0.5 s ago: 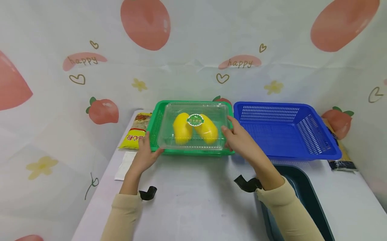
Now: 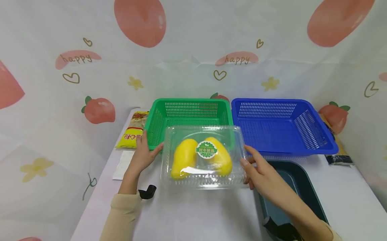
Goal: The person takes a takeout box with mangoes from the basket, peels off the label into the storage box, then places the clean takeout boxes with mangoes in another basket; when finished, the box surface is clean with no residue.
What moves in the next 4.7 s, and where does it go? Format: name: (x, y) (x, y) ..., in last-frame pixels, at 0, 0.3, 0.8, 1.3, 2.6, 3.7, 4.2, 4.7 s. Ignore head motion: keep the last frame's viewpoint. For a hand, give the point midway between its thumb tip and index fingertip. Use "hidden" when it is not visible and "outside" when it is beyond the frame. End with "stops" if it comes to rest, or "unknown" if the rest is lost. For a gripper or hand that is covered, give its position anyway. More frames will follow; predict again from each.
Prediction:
clear plastic takeout box with two mangoes: (204, 157) (205, 187) (210, 194) (206, 188) (205, 186) stops
round green and white label sticker: (206, 149) (208, 180) (211, 188) (207, 184) stops
left hand: (151, 137) (152, 136) (151, 136) (152, 136) (185, 189) (186, 189) unknown
right hand: (240, 153) (241, 186) (240, 196) (235, 189) (235, 185) (212, 186) stops

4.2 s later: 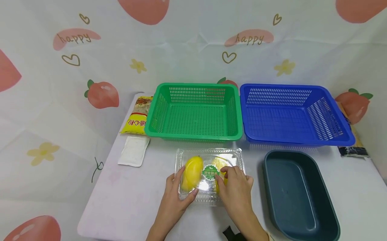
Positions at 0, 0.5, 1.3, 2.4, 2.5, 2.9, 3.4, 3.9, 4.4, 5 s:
round green and white label sticker: (210, 173) (210, 173) (210, 172) (208, 172) (208, 172) (209, 173) (211, 172) (235, 170) (285, 175) (279, 180)
right hand: (217, 177) (216, 176) (216, 174) (215, 174) (215, 173) (214, 176) (216, 175) (242, 174) (293, 177) (288, 185)

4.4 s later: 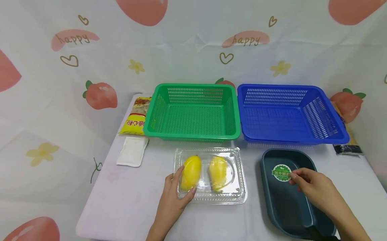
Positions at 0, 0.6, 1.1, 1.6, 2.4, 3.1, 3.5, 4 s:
round green and white label sticker: (282, 173) (276, 179) (277, 178) (279, 178) stops
left hand: (188, 179) (189, 178) (189, 178) (188, 178) (189, 178) (189, 179) (179, 175) (179, 172)
right hand: (289, 175) (285, 183) (284, 182) (286, 183) (323, 120) stops

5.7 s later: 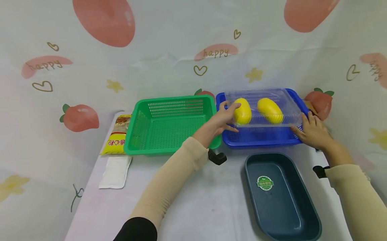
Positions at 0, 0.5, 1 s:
left hand: (233, 101) (234, 101) (237, 108)

